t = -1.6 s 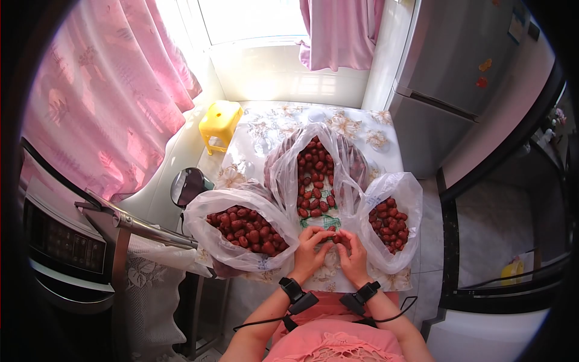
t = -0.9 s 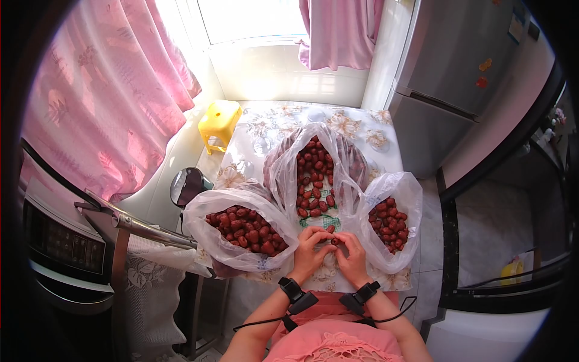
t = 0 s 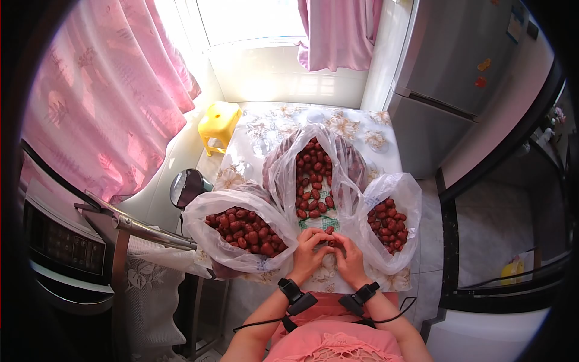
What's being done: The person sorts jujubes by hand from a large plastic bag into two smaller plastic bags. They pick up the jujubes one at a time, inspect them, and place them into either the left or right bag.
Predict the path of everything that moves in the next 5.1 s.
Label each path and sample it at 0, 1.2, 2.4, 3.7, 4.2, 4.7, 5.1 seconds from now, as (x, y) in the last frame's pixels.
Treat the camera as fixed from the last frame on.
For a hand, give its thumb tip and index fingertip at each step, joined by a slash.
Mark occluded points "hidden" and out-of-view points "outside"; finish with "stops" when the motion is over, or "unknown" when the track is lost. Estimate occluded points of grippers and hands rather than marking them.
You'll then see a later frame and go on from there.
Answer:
left hand: (330, 249)/(328, 238) (322, 235)/(324, 235) (322, 239)/(320, 229) (323, 240)/(321, 233) (320, 240)/(318, 232) (319, 242)/(320, 237) (325, 244)/(321, 236)
right hand: (336, 248)/(335, 233) (385, 233)/(393, 217) (331, 240)/(332, 230) (330, 243)/(330, 232) stops

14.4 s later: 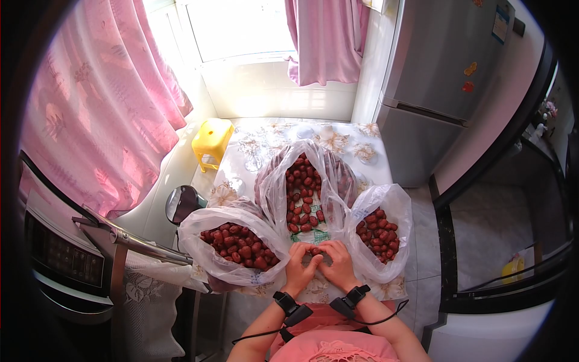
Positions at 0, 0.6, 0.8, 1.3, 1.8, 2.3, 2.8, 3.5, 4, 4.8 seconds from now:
red jujube: (317, 251) (316, 250) (316, 250) (319, 252) (321, 255) (317, 254) (317, 254) (317, 254) (336, 247) (321, 312)
red jujube: (310, 252) (311, 251) (311, 251) (313, 254) (314, 257) (304, 271) (270, 274) hidden hidden hidden
left hand: (321, 256)/(315, 250) (320, 256)/(315, 249) (321, 256)/(315, 249) (322, 258)/(318, 250) (320, 260)/(317, 254) (308, 271)/(303, 268) (273, 271)/(276, 269) (232, 260)/(221, 254) (321, 277)/(319, 274) (324, 281)/(320, 277)
right hand: (317, 258)/(318, 249) (316, 258)/(318, 249) (316, 259)/(318, 249) (317, 259)/(319, 249) (319, 260)/(319, 251) (316, 259)/(319, 251) (316, 259)/(319, 251) (316, 260)/(320, 252) (331, 251)/(334, 240) (314, 321)/(315, 302)

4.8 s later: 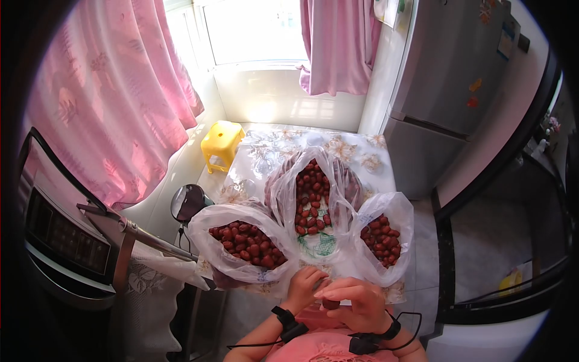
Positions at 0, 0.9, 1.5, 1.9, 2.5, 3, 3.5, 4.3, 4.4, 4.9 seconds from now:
red jujube: (331, 302) (327, 328) (340, 319) (335, 321) (328, 306) (306, 281) (301, 228) (309, 226) stops
red jujube: (312, 230) (312, 230) (312, 230) (312, 230) (312, 230) (312, 230) (312, 233) (311, 238) (314, 238) (337, 256)
left hand: (328, 282)/(324, 278) (329, 280)/(325, 277) (329, 279)/(326, 277) (328, 280)/(326, 277) (325, 275)/(322, 258) (327, 276)/(320, 257) (328, 277)/(322, 262) stops
right hand: (324, 312)/(326, 292) (324, 339)/(321, 321) (331, 332)/(335, 318) (325, 325)/(326, 313) (321, 312)/(324, 297) (305, 293)/(301, 276) (296, 240)/(296, 222) (312, 245)/(313, 235) (314, 245)/(316, 235) (343, 258)/(337, 241)

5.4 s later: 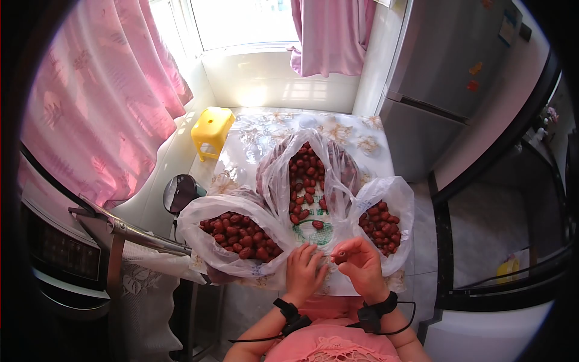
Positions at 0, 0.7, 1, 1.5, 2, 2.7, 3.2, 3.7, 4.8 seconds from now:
red jujube: (339, 257) (329, 256) (321, 256) (315, 262) (313, 264) (315, 261) (317, 261) (316, 261) (271, 265)
left hand: (325, 266)/(321, 252) (325, 266)/(321, 253) (314, 262)/(307, 250) (317, 266)/(313, 257) (314, 268)/(313, 262) (316, 265)/(314, 260) (318, 265)/(315, 259) (319, 266)/(316, 259) (278, 268)/(268, 264)
right hand: (339, 266)/(339, 246) (326, 261)/(326, 248) (319, 260)/(317, 251) (321, 262)/(317, 257) (320, 264)/(317, 259) (326, 258)/(322, 253) unknown

